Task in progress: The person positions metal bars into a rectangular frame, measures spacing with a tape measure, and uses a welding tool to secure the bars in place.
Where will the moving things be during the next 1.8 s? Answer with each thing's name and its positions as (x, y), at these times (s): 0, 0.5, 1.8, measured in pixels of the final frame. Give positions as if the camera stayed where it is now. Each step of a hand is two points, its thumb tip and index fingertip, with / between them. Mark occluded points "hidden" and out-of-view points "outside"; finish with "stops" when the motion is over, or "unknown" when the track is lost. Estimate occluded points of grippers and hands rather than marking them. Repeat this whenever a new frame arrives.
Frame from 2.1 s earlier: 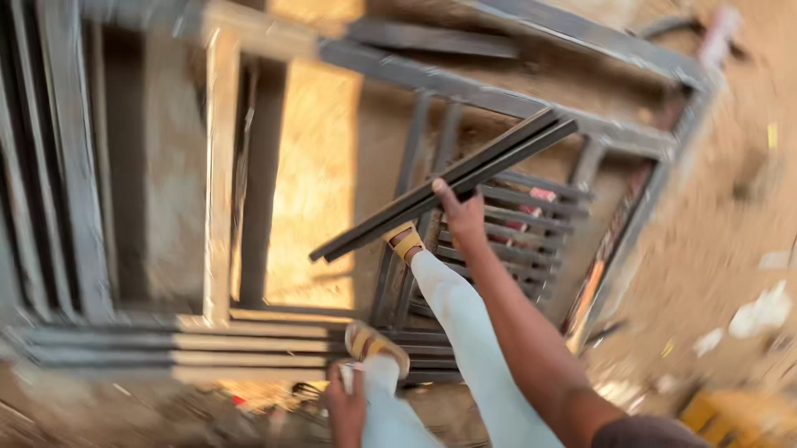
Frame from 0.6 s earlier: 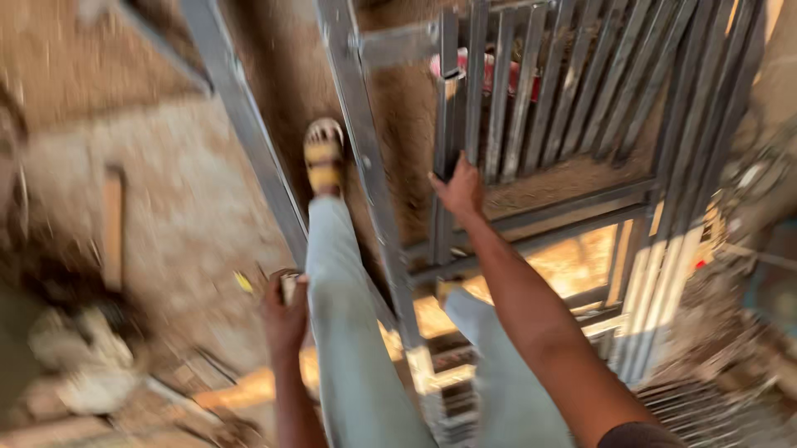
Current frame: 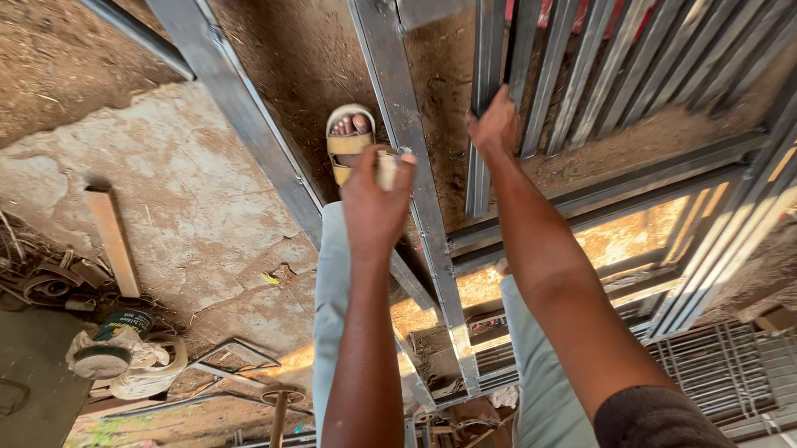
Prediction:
square steel bar: (483, 100) (477, 86) (449, 90)
square steel bar: (508, 93) (513, 84) (482, 81)
small tape measure: (390, 171) (471, 203) (440, 186)
left hand: (410, 154)/(388, 150) (496, 198)/(472, 187) (465, 180)/(434, 177)
right hand: (470, 118)/(504, 93) (469, 108)/(500, 80) (433, 115)/(469, 86)

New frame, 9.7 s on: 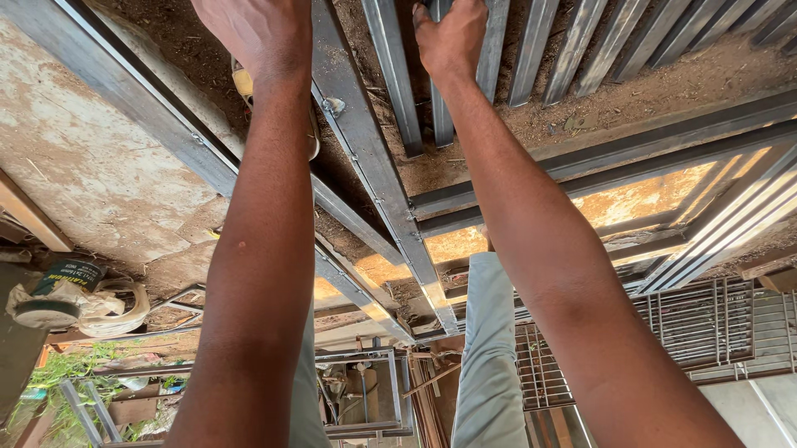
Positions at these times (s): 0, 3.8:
square steel bar: (441, 68) (422, 71)
left hand: outside (184, 7)/(159, 16)
right hand: (417, 6)/outside (371, 29)/outside

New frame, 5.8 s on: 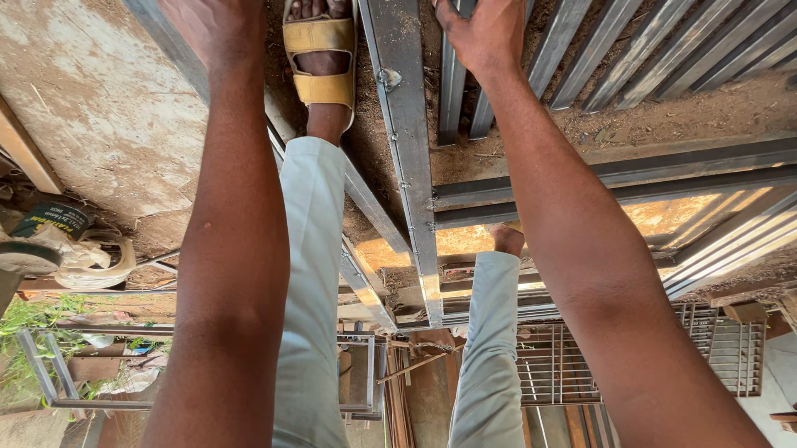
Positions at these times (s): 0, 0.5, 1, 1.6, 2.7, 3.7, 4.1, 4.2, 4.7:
square steel bar: (453, 60) (454, 57) (464, 46) stops
square steel bar: (497, 56) (498, 54) (519, 29) stops
right hand: (443, 3)/outside (444, 0)/outside (435, 15)/outside (499, 269)/(521, 238) outside outside outside outside outside

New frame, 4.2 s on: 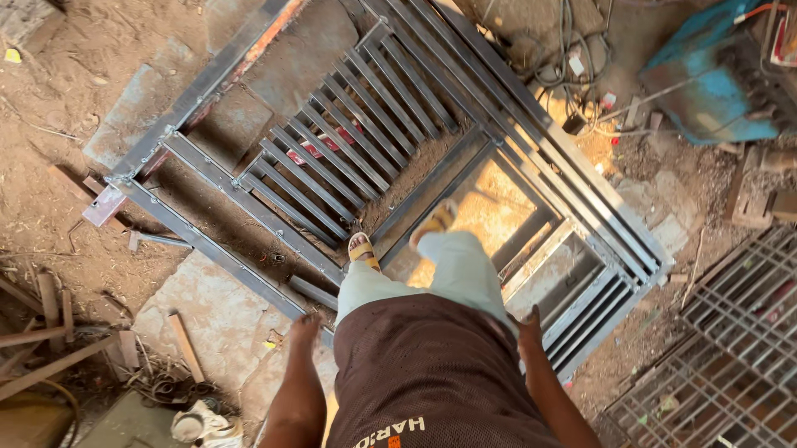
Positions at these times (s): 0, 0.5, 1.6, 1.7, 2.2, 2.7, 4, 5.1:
small tape measure: (314, 280) (320, 261) (415, 94) (421, 94) (462, 147) (482, 134) (419, 116) hidden
left hand: (325, 307)/(318, 309) (341, 246)/(336, 258) (428, 82)/(419, 102) (431, 80)/(417, 97) (466, 136)/(450, 152) (487, 124)/(468, 138) (425, 112)/(412, 104) (363, 76)/(361, 76)
right hand: (510, 297)/(534, 293) (545, 192)/(576, 174) (598, 64)/(618, 37) (585, 53)/(592, 30) (503, 55)/(503, 45) (477, 30)/(475, 22) (446, 89)/(445, 87) (411, 102)/(412, 81)

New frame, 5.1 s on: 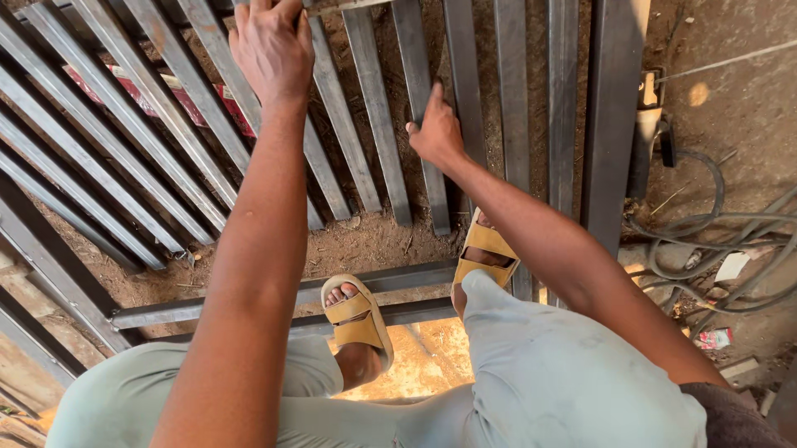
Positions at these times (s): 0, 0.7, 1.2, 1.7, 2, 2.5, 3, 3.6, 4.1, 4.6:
square steel bar: (422, 112) (427, 134) (429, 135) (429, 135) (429, 132) stops
left hand: (304, 13)/(297, 10) (292, 31)/(286, 32) unknown
right hand: (410, 129)/(445, 86) (415, 145)/(446, 96) stops

